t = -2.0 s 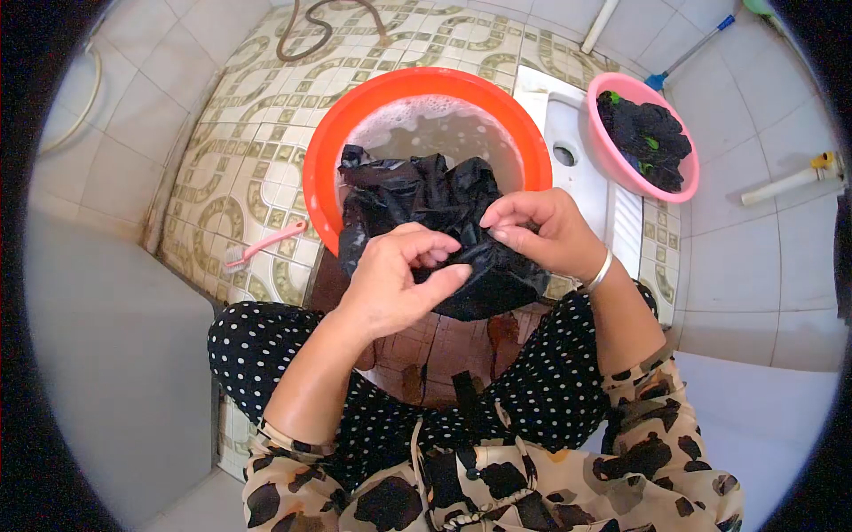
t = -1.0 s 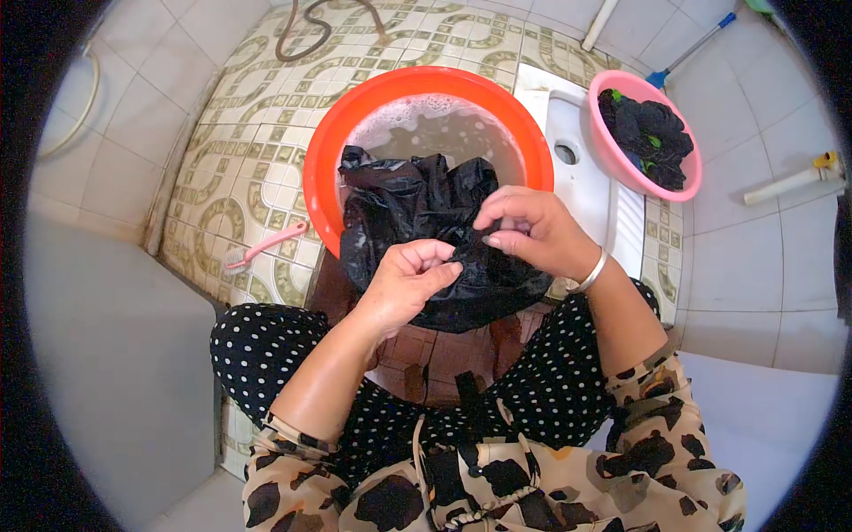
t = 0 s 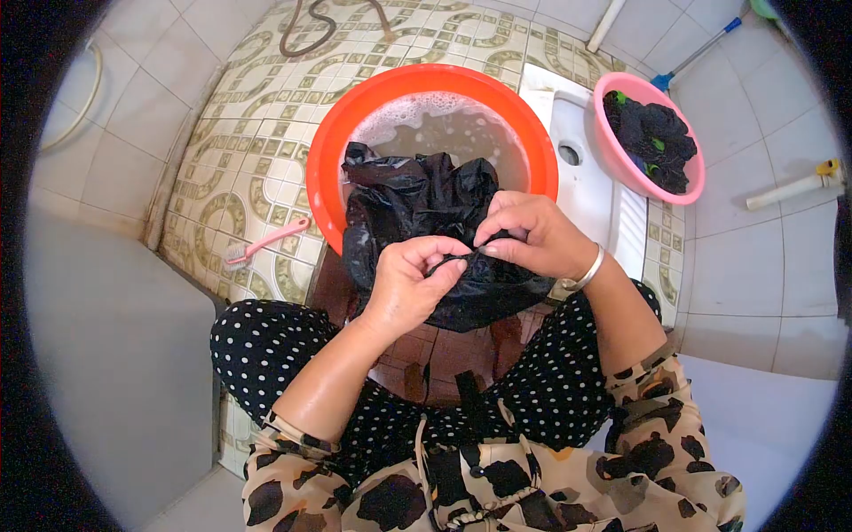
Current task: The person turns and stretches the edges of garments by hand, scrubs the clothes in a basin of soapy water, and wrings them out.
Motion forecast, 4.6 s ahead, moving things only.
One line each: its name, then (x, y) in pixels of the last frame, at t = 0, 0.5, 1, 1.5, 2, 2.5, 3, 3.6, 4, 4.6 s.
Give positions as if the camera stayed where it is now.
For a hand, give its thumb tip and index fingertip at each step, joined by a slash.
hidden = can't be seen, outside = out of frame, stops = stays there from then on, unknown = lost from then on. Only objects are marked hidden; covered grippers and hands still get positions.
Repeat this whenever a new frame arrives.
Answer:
left hand: (466, 268)/(468, 253) (463, 269)/(462, 263) (461, 272)/(468, 252) (457, 267)/(445, 254) (454, 245)/(460, 243) (413, 210)/(417, 208) (395, 199)/(406, 194) (412, 208)/(416, 199) (435, 236)/(423, 200) (447, 254)/(432, 207)
right hand: (491, 255)/(490, 245) (490, 253)/(489, 241) (485, 254)/(475, 236) (486, 255)/(481, 241) (479, 237)/(479, 216) (476, 264)/(481, 247) (462, 257)/(471, 229) (487, 235)/(499, 232) (492, 230)/(505, 236) (501, 223)/(511, 234)

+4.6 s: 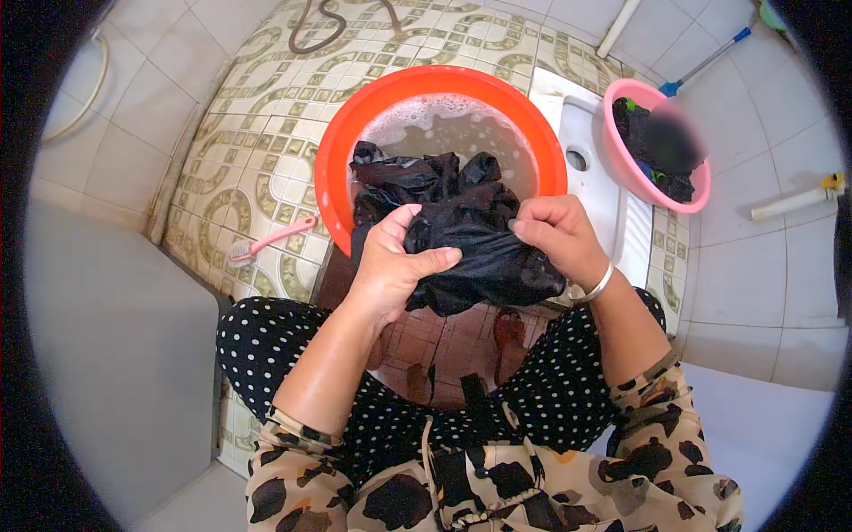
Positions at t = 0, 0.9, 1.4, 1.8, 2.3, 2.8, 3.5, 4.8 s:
left hand: (460, 260)/(445, 211) (456, 242)/(452, 233) (478, 271)/(464, 249) (468, 262)/(461, 241) (468, 255)/(456, 235) (472, 266)/(467, 245) (471, 258)/(467, 255) (473, 259)/(460, 249)
right hand: (514, 230)/(524, 241) (497, 281)/(514, 262) (496, 239)/(496, 236) (496, 239)/(495, 239) (505, 248)/(497, 236) (506, 254)/(494, 236) (500, 253)/(494, 242) (496, 246)/(494, 234)

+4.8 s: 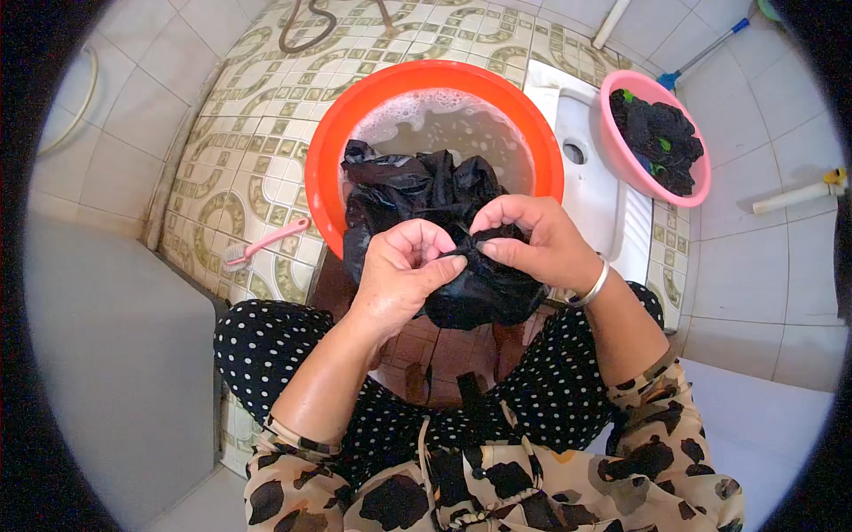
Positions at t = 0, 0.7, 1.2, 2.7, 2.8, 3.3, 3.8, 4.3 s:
left hand: (464, 263)/(451, 253) (483, 280)/(476, 248) (473, 278)/(476, 249) (493, 283)/(486, 246) (449, 235)/(462, 237) (475, 243)/(479, 244) (475, 258)/(476, 248) (473, 250)/(474, 246)
right hand: (487, 250)/(486, 236) (494, 236)/(494, 222) (504, 240)/(501, 229) (498, 220)/(495, 222) (502, 216)/(499, 223) (498, 220)/(498, 232) (493, 235)/(492, 244) (495, 228)/(490, 235)

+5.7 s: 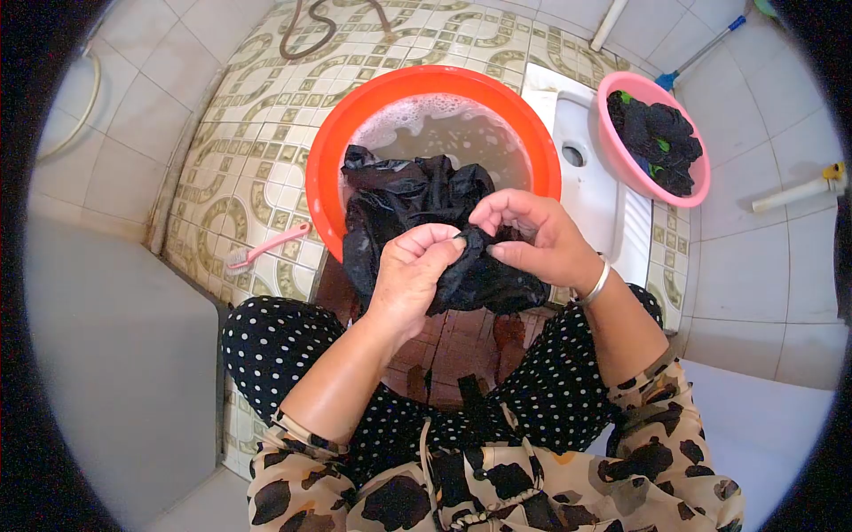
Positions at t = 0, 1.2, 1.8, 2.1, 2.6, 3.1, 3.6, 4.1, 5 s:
wet black garment: (439, 214) (438, 219) (433, 216) (433, 219) (442, 212) (449, 218) (443, 215) (415, 242) (421, 264)
left hand: (462, 242)/(465, 239) (461, 252)/(466, 239) (456, 249)/(463, 235) (453, 248)/(462, 237) (466, 249)/(470, 237) (449, 244)/(458, 231) (457, 240)/(465, 239) (463, 277)/(467, 281) (448, 311)/(446, 307)
right hand: (493, 249)/(482, 229) (494, 227)/(482, 226) (485, 243)/(476, 230) (481, 252)/(472, 239) (486, 248)/(479, 230) (495, 236)/(484, 198) (493, 244)/(481, 208) (484, 283)/(481, 285) (481, 314)/(482, 308)

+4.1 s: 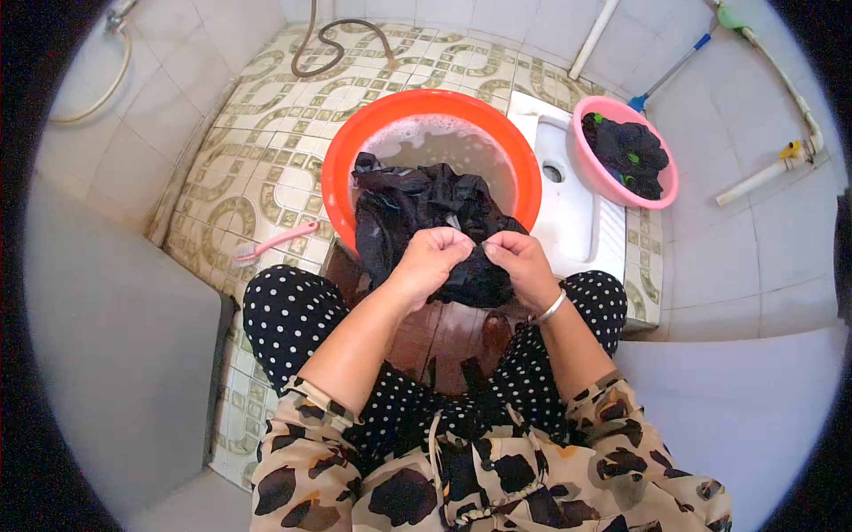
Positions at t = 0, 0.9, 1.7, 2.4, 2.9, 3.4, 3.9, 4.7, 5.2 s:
wet black garment: (429, 215) (436, 228) (429, 222) (449, 229) (445, 234) (436, 232) (426, 227) (434, 178) (431, 179)
left hand: (469, 244)/(472, 248) (457, 271)/(455, 267) (465, 264)/(464, 260) (422, 206)/(429, 206) (427, 223)/(439, 221) (391, 201)/(400, 197) (360, 188)/(376, 183) (368, 103)/(345, 80) (418, 230)/(420, 186)
right hand: (485, 250)/(482, 254) (484, 274)/(485, 269) (477, 249)/(477, 248) (492, 270)/(507, 269) (489, 255)/(490, 246) (517, 259)/(524, 255) (527, 248)/(517, 243) (546, 136)/(565, 120) unknown

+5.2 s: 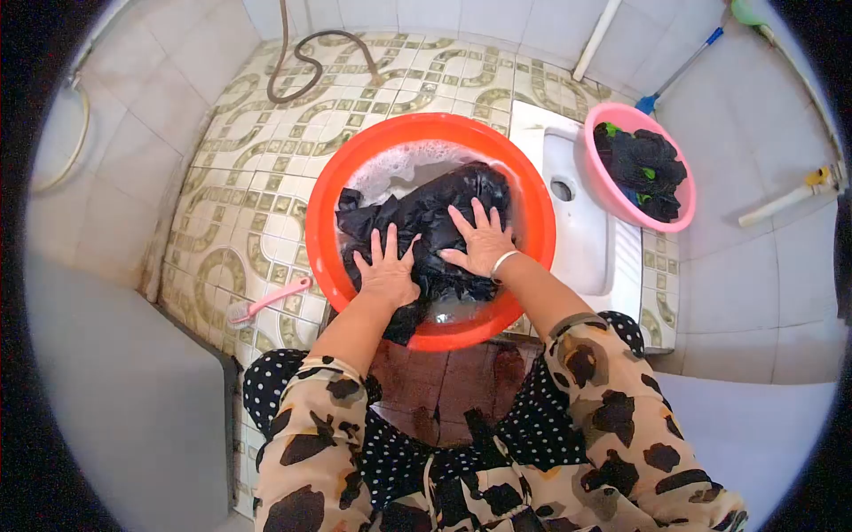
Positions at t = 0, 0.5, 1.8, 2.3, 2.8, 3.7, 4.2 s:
wet black garment: (426, 229) (435, 245) (430, 203) (386, 203) (437, 213) stops
left hand: (415, 290)/(414, 238) (414, 260)/(414, 226) (420, 230)/(403, 217) (371, 165)/(423, 155) (395, 204)/(379, 206) (440, 248)/(429, 226) (378, 200)/(425, 190)

